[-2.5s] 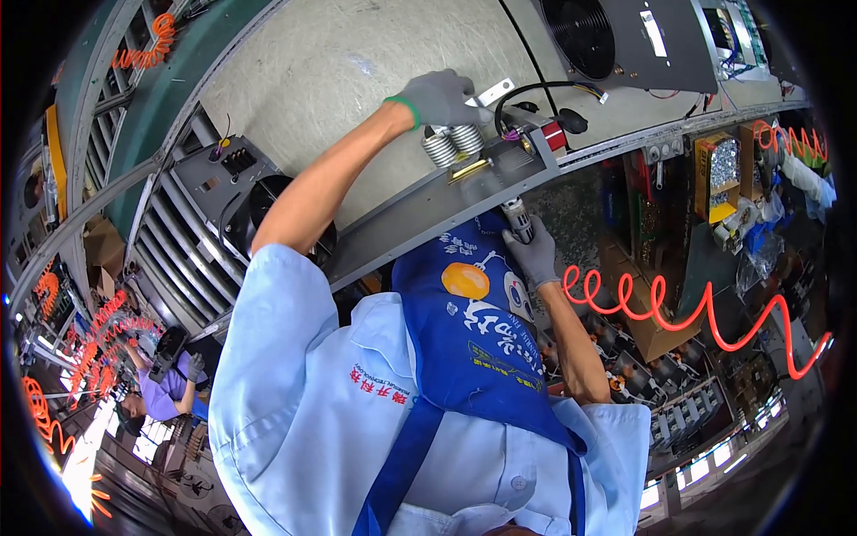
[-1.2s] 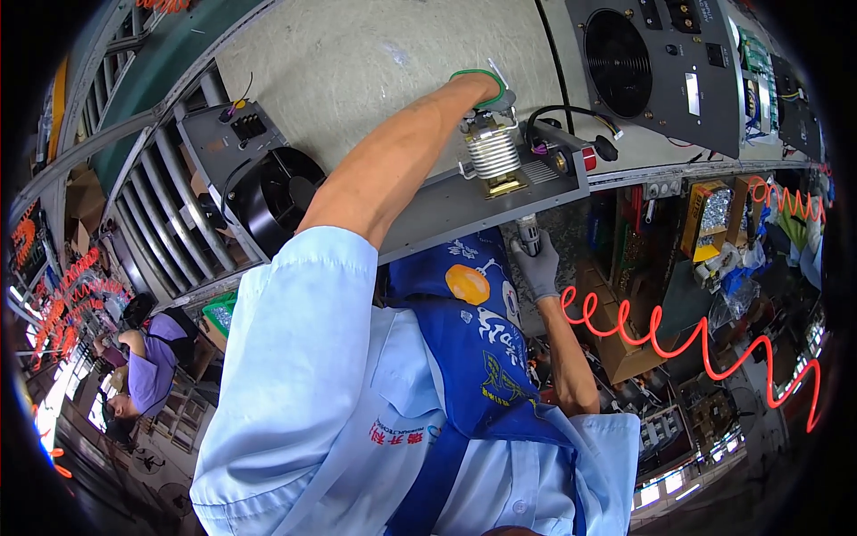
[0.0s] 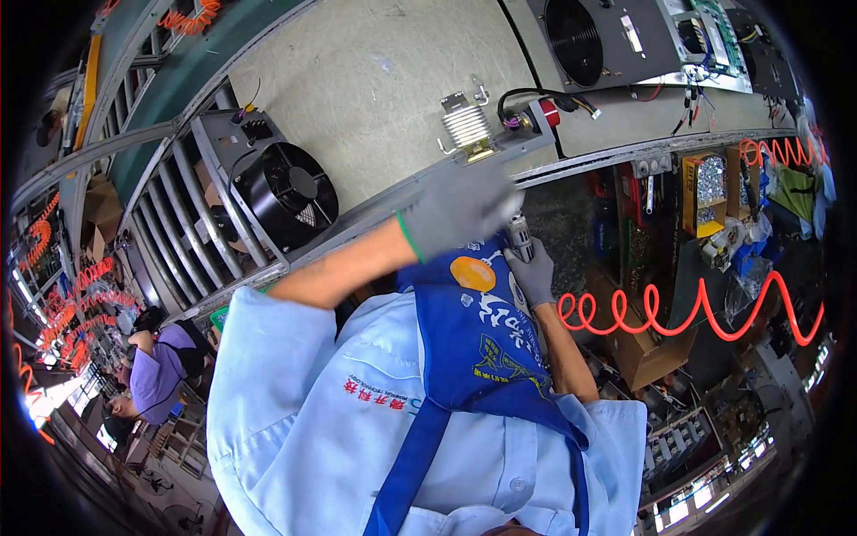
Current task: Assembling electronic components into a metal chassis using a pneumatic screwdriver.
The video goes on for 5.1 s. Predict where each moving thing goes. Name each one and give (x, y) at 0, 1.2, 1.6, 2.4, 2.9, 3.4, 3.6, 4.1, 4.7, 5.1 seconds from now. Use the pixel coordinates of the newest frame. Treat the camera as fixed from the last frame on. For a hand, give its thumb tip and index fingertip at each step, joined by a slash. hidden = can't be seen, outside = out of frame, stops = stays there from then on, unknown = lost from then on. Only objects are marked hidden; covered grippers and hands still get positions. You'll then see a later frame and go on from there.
silver pneumatic screwdriver: (520, 239) (527, 280) (514, 260) (501, 226) (501, 230) (501, 233) (501, 233) (500, 227) (525, 250) (532, 259)
left hand: (511, 192)/(502, 175) (501, 223)/(504, 227) (456, 192)/(450, 182) (457, 207)/(458, 196) (465, 166)/(469, 160) (460, 176)/(474, 165) (461, 177)/(476, 164) (452, 164)/(461, 155) (459, 169)/(454, 151) (481, 176)/(478, 175)
right hand: (510, 252)/(524, 246) (523, 305)/(535, 293) (510, 289)/(521, 276) (491, 252)/(504, 239) (490, 255)/(505, 247) (489, 256)/(504, 250) (489, 255)/(504, 248) (490, 252)/(506, 243) (517, 277)/(529, 267) (526, 286)/(537, 277)

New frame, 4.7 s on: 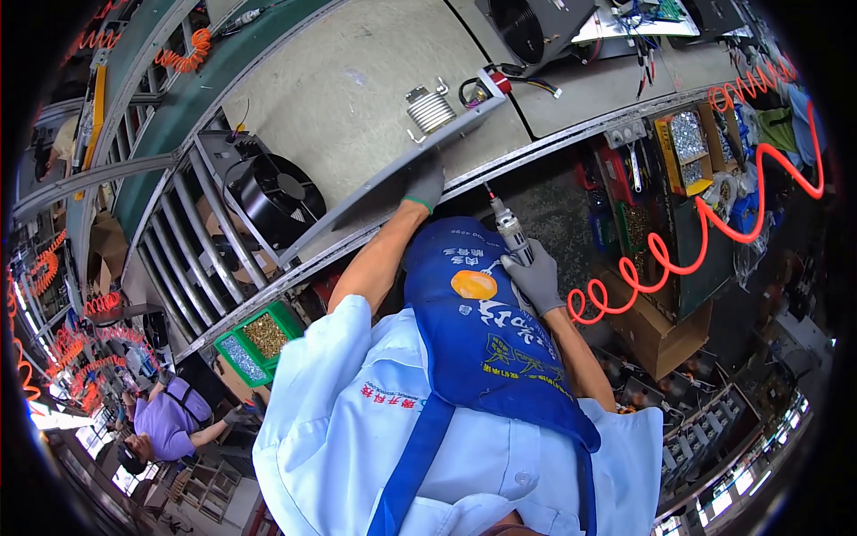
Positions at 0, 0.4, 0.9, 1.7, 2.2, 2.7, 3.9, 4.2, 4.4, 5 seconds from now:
silver pneumatic screwdriver: (512, 232) (519, 238) (518, 244) (480, 205) (477, 202) (482, 211) (479, 210) (475, 206) (482, 212) (517, 233)
orange coiled air hose: (696, 248) (694, 245) (703, 241) (683, 208) (680, 231) (693, 243) (681, 243) (672, 237) (675, 229) (689, 200)
left hand: (440, 171)/(433, 155) (460, 171)/(457, 171) (477, 199)/(478, 204) (420, 185)/(416, 172) (395, 156)/(399, 143) (441, 160)/(442, 160) (439, 160)/(439, 164) (426, 157)/(425, 154) (421, 152)/(418, 141) (449, 168)/(450, 161)
right hand: (508, 259)/(518, 248) (518, 266)/(528, 256) (523, 272)/(535, 256) (480, 230)/(493, 220) (474, 226)/(485, 217) (476, 229)/(488, 220) (471, 226)/(486, 221) (468, 225)/(483, 218) (479, 236)/(492, 229) (515, 261)/(527, 252)

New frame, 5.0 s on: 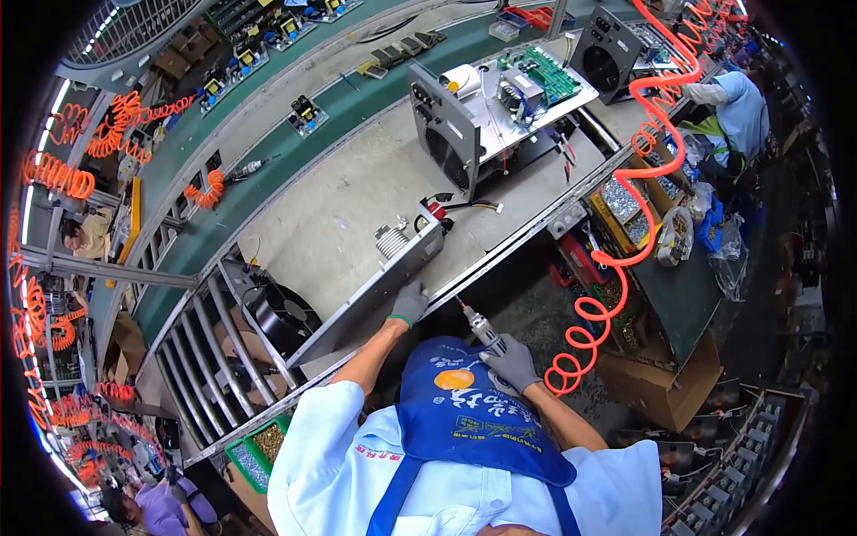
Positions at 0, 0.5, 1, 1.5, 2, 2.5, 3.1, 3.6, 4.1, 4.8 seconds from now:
silver pneumatic screwdriver: (485, 332) (491, 336) (479, 322) (460, 297) (461, 299) (453, 300) (455, 301) (476, 310) (561, 255) hidden
gray chassis base with black fan: (359, 301) (359, 301) (359, 301) (359, 301) (359, 301) (359, 304) (355, 304) (361, 298) (330, 325) (341, 324)
orange coiled air hose: (629, 248) (630, 254) (627, 257) (615, 236) (616, 235) (605, 253) (608, 245) (633, 246) (636, 178) (631, 134)
left hand: (424, 291)/(425, 286) (456, 305)/(459, 310) (414, 304)/(405, 302) (416, 301)/(417, 296) (404, 241)/(406, 240) (415, 246)/(410, 247) (428, 236)/(410, 255) (422, 241)/(406, 265) (400, 274)/(381, 282) (407, 275)/(388, 282)
right hand: (486, 356)/(497, 347) (497, 362)/(506, 350) (482, 347)/(491, 336) (461, 320)/(472, 311) (461, 319)/(471, 311) (451, 318)/(464, 313) (453, 320)/(464, 314) (481, 328)/(491, 318) (558, 251)/(570, 257) (477, 157)/(476, 138)

